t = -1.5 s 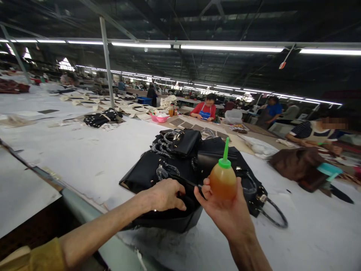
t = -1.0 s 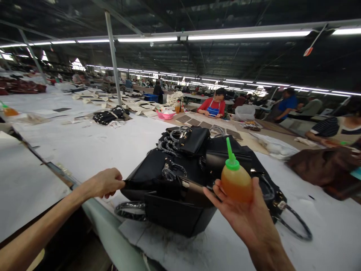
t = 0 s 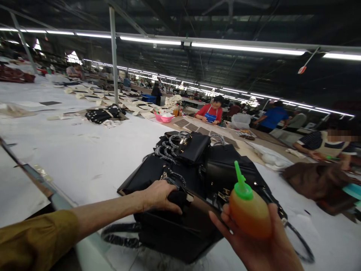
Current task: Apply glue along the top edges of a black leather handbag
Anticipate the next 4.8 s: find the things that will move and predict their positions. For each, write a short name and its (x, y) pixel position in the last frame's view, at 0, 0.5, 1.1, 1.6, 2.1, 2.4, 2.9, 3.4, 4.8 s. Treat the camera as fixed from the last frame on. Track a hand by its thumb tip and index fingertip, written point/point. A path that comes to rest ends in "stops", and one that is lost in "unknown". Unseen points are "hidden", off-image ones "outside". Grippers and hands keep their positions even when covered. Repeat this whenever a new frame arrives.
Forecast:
amber glue bottle with green nozzle: (249, 211) (249, 218) (247, 220) (275, 235) (285, 265) (275, 251) (251, 244) (242, 237) hidden
black leather handbag with loose lining: (178, 228) (193, 219) (193, 219) (190, 231) outside outside outside outside (161, 242)
left hand: (181, 212)/(177, 195) (189, 204)/(176, 194) (184, 195)/(187, 197) (193, 187)/(191, 189) (198, 204)/(184, 206) (185, 221)/(176, 223) (178, 226)/(170, 225) (175, 226)/(168, 225) (201, 195)/(193, 193)
right hand: (268, 198)/(237, 195) (267, 207)/(233, 206) (268, 210)/(230, 208) (289, 223)/(262, 222) (303, 263)/(271, 242) (283, 264)/(276, 226) (254, 256)/(254, 219) (244, 249)/(246, 215) unknown

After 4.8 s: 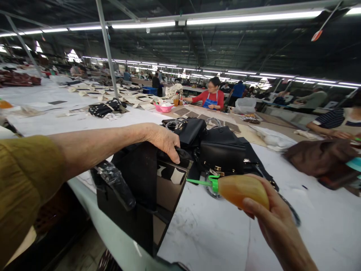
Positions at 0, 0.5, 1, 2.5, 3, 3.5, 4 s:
amber glue bottle with green nozzle: hidden (227, 184) (220, 182) (208, 203) (206, 208) (207, 212) (206, 220)
black leather handbag with loose lining: (141, 197) (152, 195) (153, 195) (149, 201) (147, 217) (140, 233) (137, 237)
left hand: (178, 163)/(174, 164) (176, 172)/(173, 171) (174, 173)/(171, 171) (173, 180)/(170, 177) (171, 188)/(170, 185) (168, 201)/(168, 195) (167, 204)/(167, 198)

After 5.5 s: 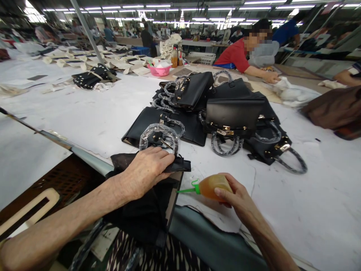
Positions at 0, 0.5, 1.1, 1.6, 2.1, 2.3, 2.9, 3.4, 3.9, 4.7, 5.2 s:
amber glue bottle with green nozzle: (214, 187) (215, 199) (216, 214) (222, 223) (221, 238) (224, 240) (212, 202) (243, 195) (294, 199) outside (262, 105)
black leather handbag with loose lining: (144, 200) (144, 200) (144, 200) (144, 199) (143, 199) (145, 199) (142, 194) (148, 179) (150, 176) (199, 162) (186, 168)
left hand: (170, 170)/(170, 166) (170, 171)/(169, 166) (171, 170)/(170, 165) (171, 170)/(170, 163) (171, 168)/(170, 161) (172, 167)/(171, 160) (173, 161)/(170, 157) (173, 150)/(172, 146) (162, 148)/(179, 138) (202, 189)/(213, 188) unknown
right hand: (215, 187)/(214, 180) (216, 199)/(213, 190) (220, 216)/(214, 203) (225, 219)/(217, 213) (225, 231)/(216, 229) (225, 237)/(220, 223) (208, 209)/(217, 190) (238, 204)/(244, 191) unknown

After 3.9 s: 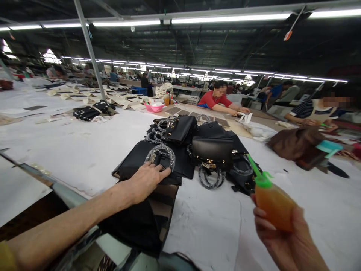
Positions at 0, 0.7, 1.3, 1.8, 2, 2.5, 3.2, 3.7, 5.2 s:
amber glue bottle with green nozzle: (259, 226) (321, 227) (224, 149) (220, 154) (218, 156) (214, 156) (212, 158) (209, 158) (208, 160)
black leather handbag with loose lining: (141, 212) (186, 196) (174, 201) (164, 198) (164, 197) (161, 202) (161, 203) (161, 202) (158, 203)
left hand: (154, 182)/(169, 172) (190, 224)/(199, 223) unknown

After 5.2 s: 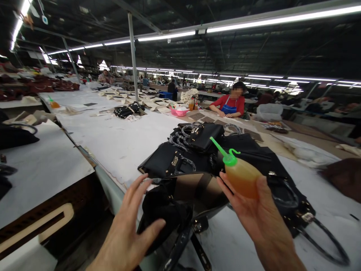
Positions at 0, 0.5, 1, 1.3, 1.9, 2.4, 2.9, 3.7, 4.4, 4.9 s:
amber glue bottle with green nozzle: (243, 178) (248, 177) (256, 195) (246, 192) (254, 198) (255, 202) (266, 201) (295, 222) (252, 212) (245, 211)
black leather handbag with loose lining: (185, 209) (194, 208) (201, 222) (198, 219) (199, 218) (199, 217) (198, 218) (158, 223) (144, 229) (141, 228)
left hand: (157, 214)/(154, 181) (198, 215)/(204, 215) (182, 202)/(182, 191) (186, 187)/(178, 175) (195, 183)/(179, 179) (186, 179)/(181, 180) (185, 175)/(187, 175) (193, 177)/(191, 179) (185, 192)/(183, 193) (184, 191)/(181, 192)
right hand: (260, 172)/(240, 166) (271, 174)/(244, 166) (280, 184)/(246, 176) (268, 181)/(240, 175) (275, 187)/(243, 181) (277, 188)/(245, 183) (290, 189)/(256, 183) (299, 224)/(292, 202) (251, 216)/(261, 194) (243, 213)/(252, 193)

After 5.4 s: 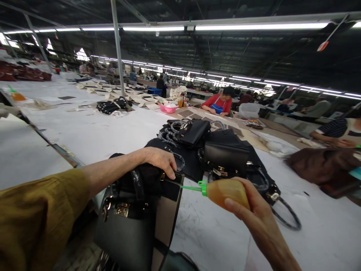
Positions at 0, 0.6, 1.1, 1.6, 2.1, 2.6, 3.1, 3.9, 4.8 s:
amber glue bottle with green nozzle: (226, 194) (228, 204) (243, 196) (239, 186) (231, 194) (226, 199) (224, 194) (213, 203) (214, 213)
black leather handbag with loose lining: (136, 220) (141, 219) (161, 191) (163, 188) (164, 187) (162, 191) (163, 192) (162, 198) (158, 213)
left hand: (174, 179)/(171, 181) (176, 177)/(173, 178) (190, 165)/(187, 165) (190, 169)/(192, 169) (188, 173)/(188, 172) (184, 179)/(190, 174) (184, 179)/(189, 172) (182, 186)/(189, 178) (181, 197)/(187, 191)
right hand: (226, 194)/(231, 181) (227, 206)/(231, 188) (244, 199)/(247, 185) (239, 189)/(246, 178) (230, 198)/(236, 185) (225, 203)/(230, 189) (224, 198)/(230, 187) (210, 207)/(215, 193) (212, 214)/(215, 205)

